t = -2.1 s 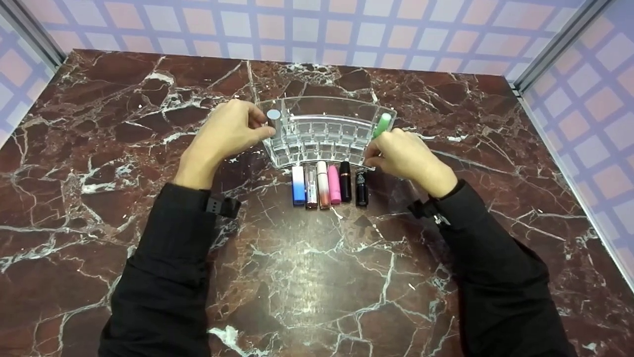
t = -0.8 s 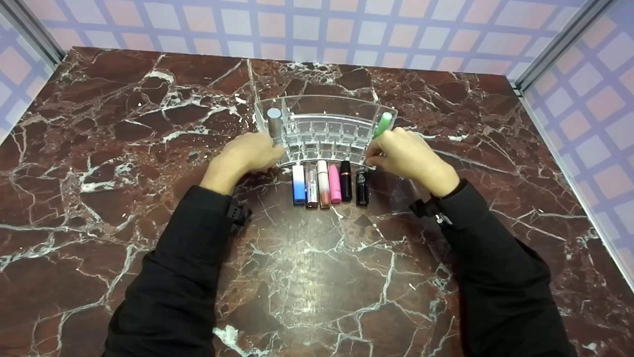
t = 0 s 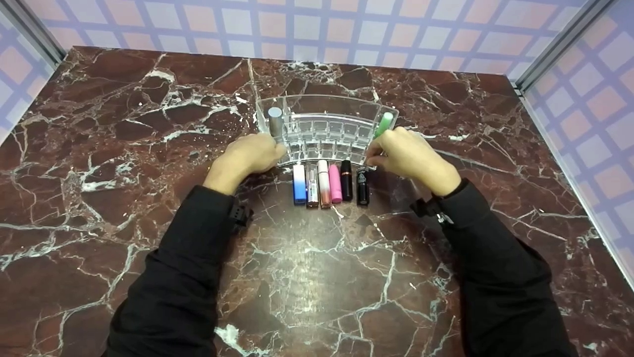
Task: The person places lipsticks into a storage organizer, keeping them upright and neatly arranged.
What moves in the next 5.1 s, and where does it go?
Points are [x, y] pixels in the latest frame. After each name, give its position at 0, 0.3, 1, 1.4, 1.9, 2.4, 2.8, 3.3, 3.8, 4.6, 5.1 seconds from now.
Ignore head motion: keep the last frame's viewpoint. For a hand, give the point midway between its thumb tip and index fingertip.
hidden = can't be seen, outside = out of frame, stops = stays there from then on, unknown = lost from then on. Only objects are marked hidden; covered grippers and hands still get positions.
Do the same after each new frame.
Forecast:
black lipstick with clear cap and white label: [363, 186] [363, 186] [363, 186] [363, 186] [363, 186] [363, 187] [362, 187] [362, 188] [365, 189] [365, 187] [362, 169]
right hand: [363, 159] [364, 159] [365, 159] [362, 156] [363, 168] [365, 170] [364, 172] [362, 174] [363, 174] [364, 171] [362, 154]

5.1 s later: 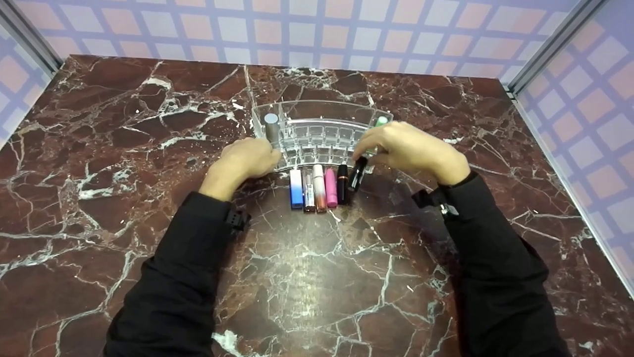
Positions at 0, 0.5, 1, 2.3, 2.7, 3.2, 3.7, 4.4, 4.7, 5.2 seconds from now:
black lipstick with clear cap and white label: [358, 173] [342, 152] [337, 143] [326, 135] [326, 139] [326, 138] [332, 148] stops
left hand: [269, 154] [292, 140] [320, 147] [307, 152] [309, 161] [314, 162] [323, 175] [331, 178] [328, 175] [329, 173]
right hand: [357, 158] [346, 139] [341, 137] [335, 125] [332, 124] [331, 123] [329, 128] [326, 129] [323, 131] [322, 126]

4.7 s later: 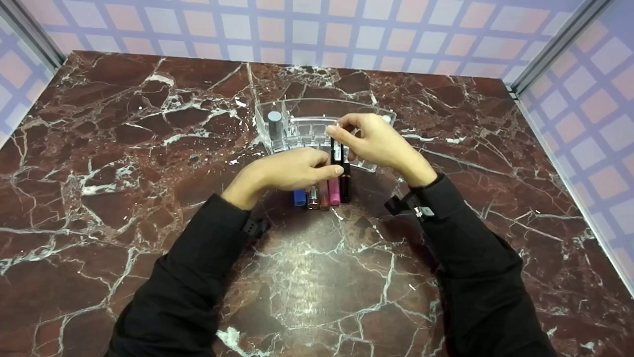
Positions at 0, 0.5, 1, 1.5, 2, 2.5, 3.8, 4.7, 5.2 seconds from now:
black lipstick with clear cap and white label: [337, 149] [337, 147] [335, 146] [339, 135] [355, 116] [363, 112] [364, 129] stops
left hand: [331, 173] [332, 171] [330, 170] [315, 160] [287, 148] [272, 151] stops
right hand: [326, 129] [325, 124] [325, 123] [334, 109] [353, 92] [361, 91] [357, 112] [362, 119] [375, 108]

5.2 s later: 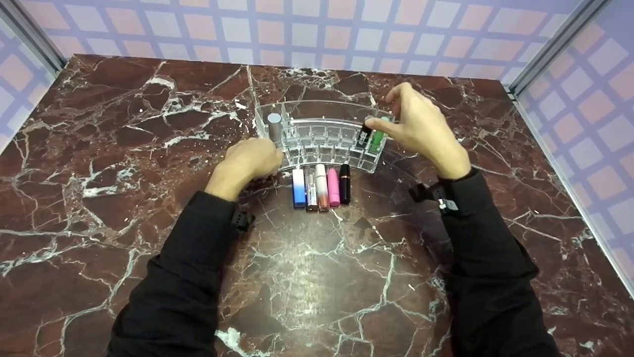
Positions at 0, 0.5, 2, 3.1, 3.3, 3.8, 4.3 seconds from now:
left hand: [271, 156] [271, 157] [271, 157] [273, 153] [277, 152] [287, 161] [289, 167]
right hand: [374, 109] [380, 138] [374, 162] stops

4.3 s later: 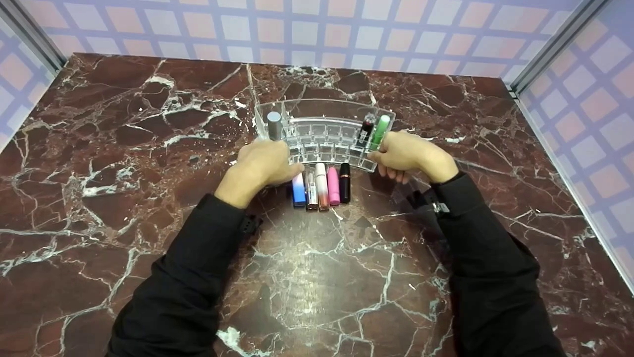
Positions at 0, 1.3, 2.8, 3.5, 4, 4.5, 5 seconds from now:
blue and white gradient lipstick: [298, 187] [319, 162] [328, 130] [329, 137] [328, 142] [327, 147] [326, 150]
left hand: [289, 166] [300, 146] [314, 119] [312, 123] [318, 126] [318, 130] [324, 129]
right hand: [373, 162] [373, 162] [339, 145] [338, 155] [332, 164] [331, 169] [331, 171]

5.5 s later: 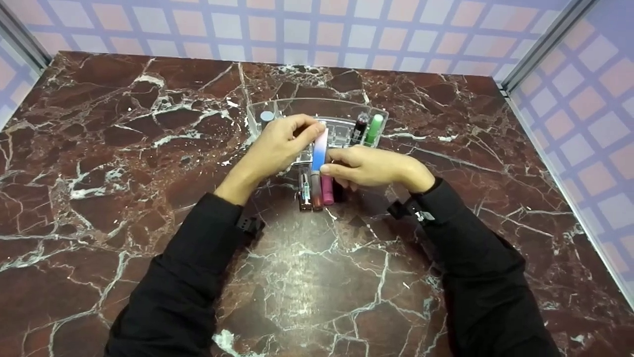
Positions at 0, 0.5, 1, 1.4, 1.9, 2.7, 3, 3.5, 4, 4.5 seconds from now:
blue and white gradient lipstick: [320, 148] [317, 119] [287, 111] [283, 115] [284, 123] stops
left hand: [321, 127] [313, 102] [288, 94] [284, 100] [284, 110] [280, 115] [280, 116] [280, 116] [278, 112] [269, 114]
right hand: [324, 170] [325, 155] [348, 154] [356, 159] stops

